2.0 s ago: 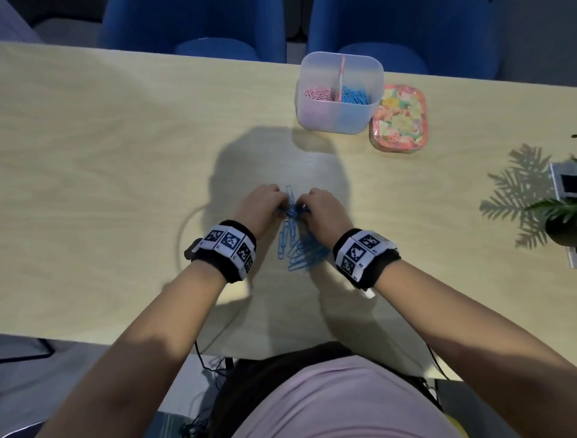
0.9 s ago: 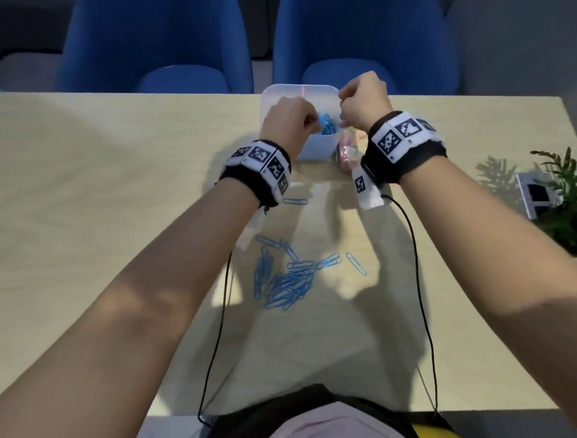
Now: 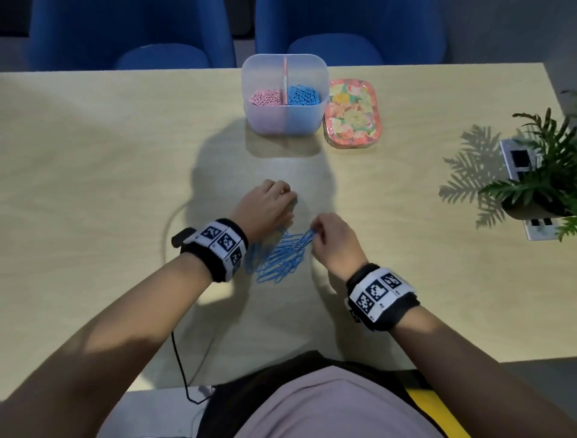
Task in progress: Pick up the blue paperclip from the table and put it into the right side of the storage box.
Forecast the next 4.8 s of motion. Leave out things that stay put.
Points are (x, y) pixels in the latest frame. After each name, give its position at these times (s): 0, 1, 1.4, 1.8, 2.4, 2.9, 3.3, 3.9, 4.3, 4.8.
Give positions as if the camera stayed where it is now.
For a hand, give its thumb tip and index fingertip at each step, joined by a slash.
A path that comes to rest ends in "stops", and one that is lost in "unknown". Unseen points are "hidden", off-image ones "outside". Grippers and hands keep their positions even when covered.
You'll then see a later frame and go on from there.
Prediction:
bunch of blue paperclips: (283, 256) (275, 257) (278, 260) (278, 260) (278, 260) (278, 260) (267, 242) (275, 255) (286, 244) (310, 250)
left hand: (290, 221)/(284, 210) (268, 237)/(265, 231) (277, 227)/(273, 224) (299, 175)/(292, 174) (297, 83)/(302, 84) (263, 287)/(242, 230) (275, 262)/(254, 217) (272, 260)/(266, 240) (278, 245)/(274, 237) (283, 236)/(281, 228)
right hand: (318, 234)/(312, 230) (302, 262)/(294, 253) (311, 169)/(314, 168) (294, 86)/(311, 81) (338, 192)/(329, 190) (296, 288)/(302, 218) (278, 239)/(282, 204) (294, 273)/(286, 253) (306, 243)/(301, 241) (314, 82)/(323, 78)

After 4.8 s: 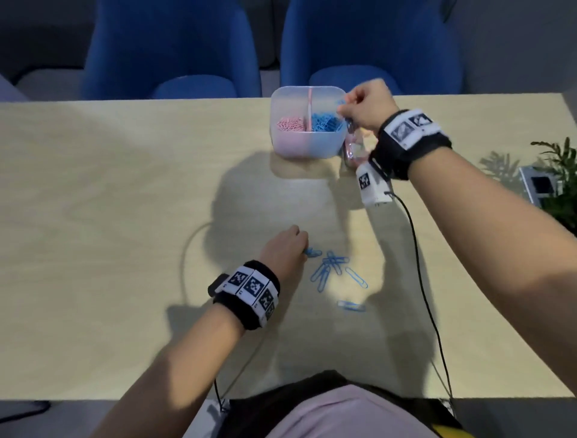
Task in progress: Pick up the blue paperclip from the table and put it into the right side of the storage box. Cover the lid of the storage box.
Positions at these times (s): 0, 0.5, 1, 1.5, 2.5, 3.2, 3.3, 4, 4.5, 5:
bunch of blue paperclips: (329, 267) (329, 267) (329, 267) (329, 267) (329, 267) (329, 252) (329, 253) (358, 174) hidden hidden
small bunch of blue paperclips: hidden hidden hidden (297, 250) (307, 247) (310, 242) (309, 240) (308, 239) (312, 240) (311, 204)
small bunch of blue paperclips: (312, 253) (331, 171) hidden hidden hidden hidden hidden hidden hidden hidden
left hand: (303, 253)/(301, 246) (326, 174)/(323, 170) (334, 101)/(325, 110) (273, 232)/(272, 224) (305, 238)/(300, 245) (307, 244)/(298, 231) (306, 242)/(297, 229) (318, 218)/(301, 226) (312, 241)/(302, 230) (311, 202)/(303, 201)
right hand: (336, 111)/(345, 108) (367, 110)/(367, 132) (372, 249)/(365, 251) (344, 298)/(351, 260) (360, 248)/(354, 244) (339, 258)/(338, 256) (341, 257)/(338, 255) (359, 163)/(350, 171) (338, 85)/(338, 87) (366, 157)/(393, 144)

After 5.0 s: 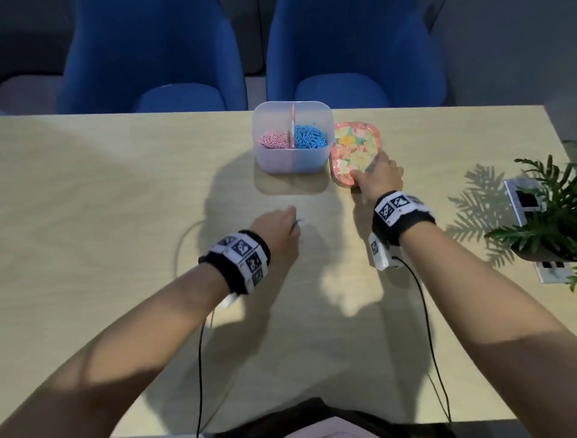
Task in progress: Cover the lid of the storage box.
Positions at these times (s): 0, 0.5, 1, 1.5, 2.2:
floral pink box lid: (355, 154) (362, 162) (392, 136) (297, 154) (290, 148)
left hand: (296, 220)/(289, 219) (321, 112)/(313, 112) (253, 131)/(258, 133) (251, 155)/(260, 150) (251, 130)/(258, 130)
right hand: (353, 172)/(379, 158) (356, 183)/(387, 175) (415, 123)/(431, 105) (329, 130)/(322, 130) (324, 131)/(320, 130)

